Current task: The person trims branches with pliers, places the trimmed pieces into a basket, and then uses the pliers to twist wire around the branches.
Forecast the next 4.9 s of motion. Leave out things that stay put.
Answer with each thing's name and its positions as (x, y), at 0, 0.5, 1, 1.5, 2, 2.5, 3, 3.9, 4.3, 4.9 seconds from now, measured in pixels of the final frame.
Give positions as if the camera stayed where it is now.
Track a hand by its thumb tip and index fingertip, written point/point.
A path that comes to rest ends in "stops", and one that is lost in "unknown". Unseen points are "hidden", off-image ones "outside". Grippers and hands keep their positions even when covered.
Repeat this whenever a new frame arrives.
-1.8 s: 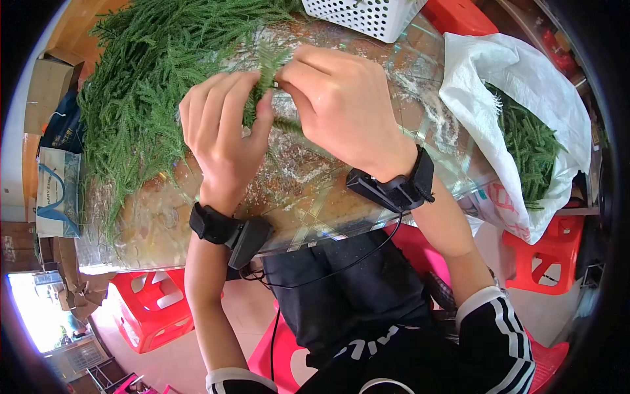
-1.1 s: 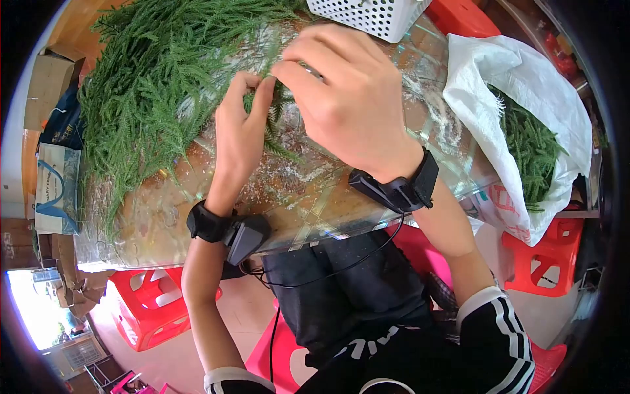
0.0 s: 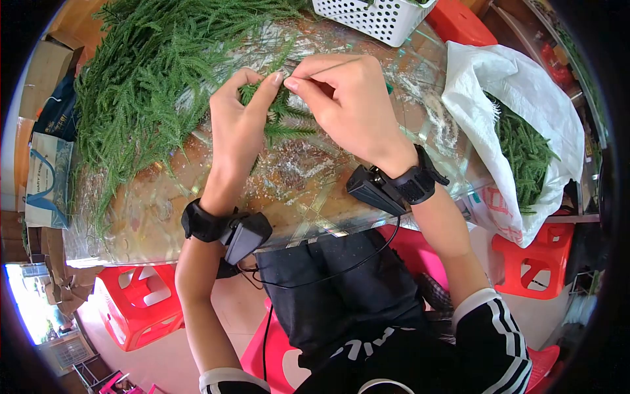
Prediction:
small bundle of green sprigs: (275, 103) (266, 114) (260, 111) (258, 116) (262, 115) (264, 100) (249, 84) (235, 82) (229, 84) (228, 87)
yellow and green handled pliers: (329, 82) (329, 82) (329, 82) (329, 82) (329, 82) (329, 82) (325, 75) (308, 17) (299, 15) (279, 46)
left hand: (275, 77)/(269, 90) (272, 82)/(268, 99) (260, 83)/(244, 97) (255, 94)/(240, 104) (254, 79)/(247, 103) (255, 69)/(255, 86) (226, 65)/(233, 64) (218, 59)/(220, 58) (208, 61)/(219, 61) (204, 62)/(218, 61)
right hand: (293, 81)/(298, 82) (288, 91)/(287, 89) (303, 68)/(287, 91) (298, 75)/(286, 97) (297, 69)/(286, 88) (321, 87)/(339, 81) (340, 97)/(352, 88) (339, 65)/(334, 36) (335, 70)/(339, 40) (327, 89)/(313, 50)

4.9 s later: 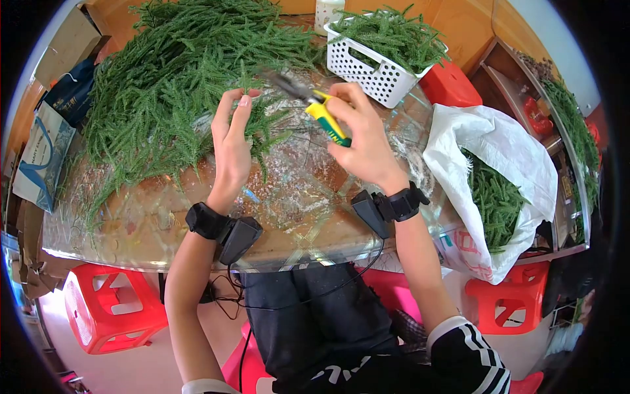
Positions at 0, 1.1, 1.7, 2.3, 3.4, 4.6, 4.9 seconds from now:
small bundle of green sprigs: (258, 123) (258, 140) (296, 76) (233, 99) (236, 116) (237, 111) (242, 106)
yellow and green handled pliers: (313, 102) (284, 121) (341, 87) (306, 106) (302, 113) (305, 107) (329, 97)
left hand: (245, 97)/(252, 98) (225, 106)/(247, 88) (271, 119)/(277, 83) (248, 107)/(257, 102) (260, 123)/(261, 112) (254, 126)/(256, 108) (245, 107)/(255, 112)
right hand: (335, 141)/(331, 108) (330, 144)/(303, 104) (337, 128)/(344, 86) (324, 141)/(320, 97) (325, 147)/(315, 98) (324, 142)/(320, 96) (328, 137)/(334, 90)

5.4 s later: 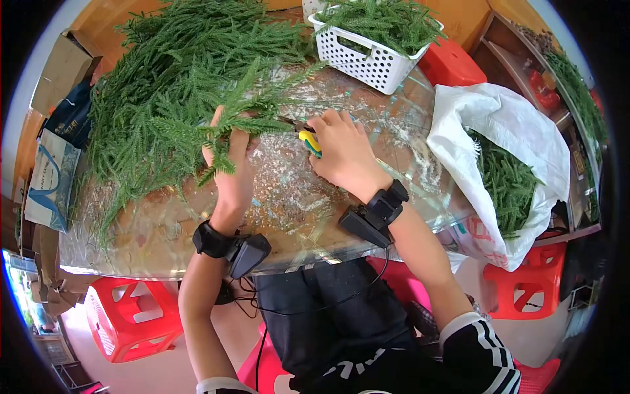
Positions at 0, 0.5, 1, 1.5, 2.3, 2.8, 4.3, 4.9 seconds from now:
small bundle of green sprigs: (234, 116) (259, 118) (272, 124) (283, 123) (305, 127) (374, 19) (365, 18) hidden
left hand: (233, 121)/(235, 112) (266, 123)/(264, 110) (278, 127)/(270, 105) (276, 125)/(267, 120) (282, 137)/(284, 122) (304, 143)/(285, 97) (288, 128)/(275, 138) (286, 128)/(277, 135)
right hand: (319, 154)/(316, 126) (330, 110)/(333, 71) (309, 130)/(300, 114) (300, 136)/(306, 127) (335, 119)/(327, 96) (395, 48)/(379, 35) (380, 46)/(393, 37) (376, 70)/(379, 51)

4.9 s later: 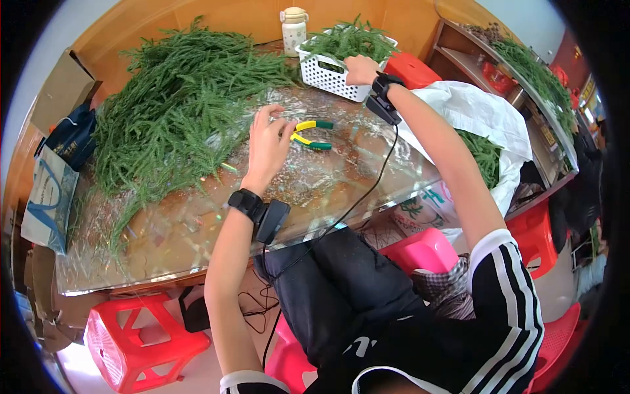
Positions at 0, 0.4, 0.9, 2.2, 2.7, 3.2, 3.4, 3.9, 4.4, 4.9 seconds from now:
long green conifer branch: hidden hidden hidden hidden hidden (192, 181) (192, 181) (206, 152) (179, 130) (147, 71)
left hand: (294, 124)/(286, 131) (291, 123)/(284, 134) (261, 117)/(260, 105) (155, 170)/(150, 174) (198, 212)/(165, 201) (177, 209)/(169, 210) (170, 198)/(171, 198) (186, 168)/(197, 174) (142, 109)/(154, 114) (100, 44)/(113, 41)
right hand: (349, 84)/(349, 69) (344, 70)/(346, 61) (319, 88)/(306, 87) (315, 103)/(303, 105) (322, 104)/(308, 104) (318, 112)/(304, 114) (319, 110)/(305, 112) stops

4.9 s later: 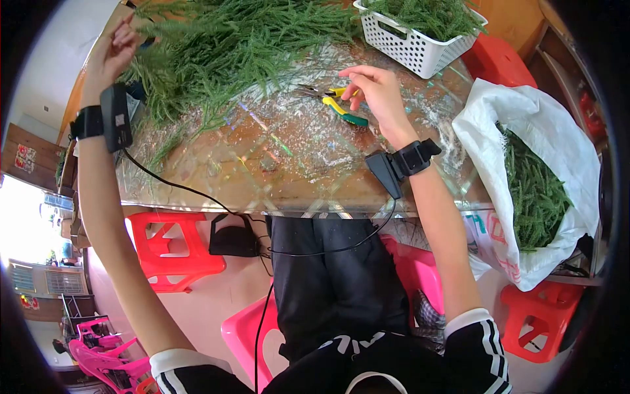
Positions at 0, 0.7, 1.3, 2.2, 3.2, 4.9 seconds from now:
long green conifer branch: (172, 32) (134, 32) (165, 25) (197, 111) (268, 23) (293, 47)
right hand: (352, 75)/(340, 75) (343, 83)/(331, 86) (338, 87)/(324, 90) (333, 88)/(319, 91) (320, 94)/(312, 95) (315, 132)/(324, 130)

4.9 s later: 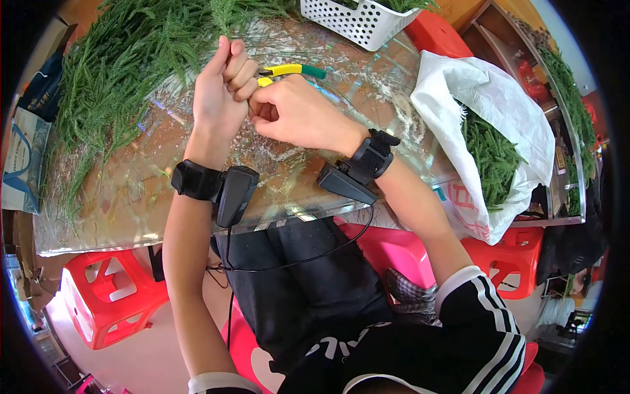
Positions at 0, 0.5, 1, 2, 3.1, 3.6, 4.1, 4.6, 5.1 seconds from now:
long green conifer branch: (226, 15) (227, 17) (229, 15) outside (221, 4) outside (192, 9) outside (315, 5)
left hand: (220, 37)/(235, 51) (222, 39)/(237, 53) (222, 38)/(237, 52) (227, 40)/(243, 55) (237, 44)/(254, 60) (231, 41)/(249, 58) (212, 43)/(230, 53) (228, 32)/(246, 48) (290, 62)/(305, 79)

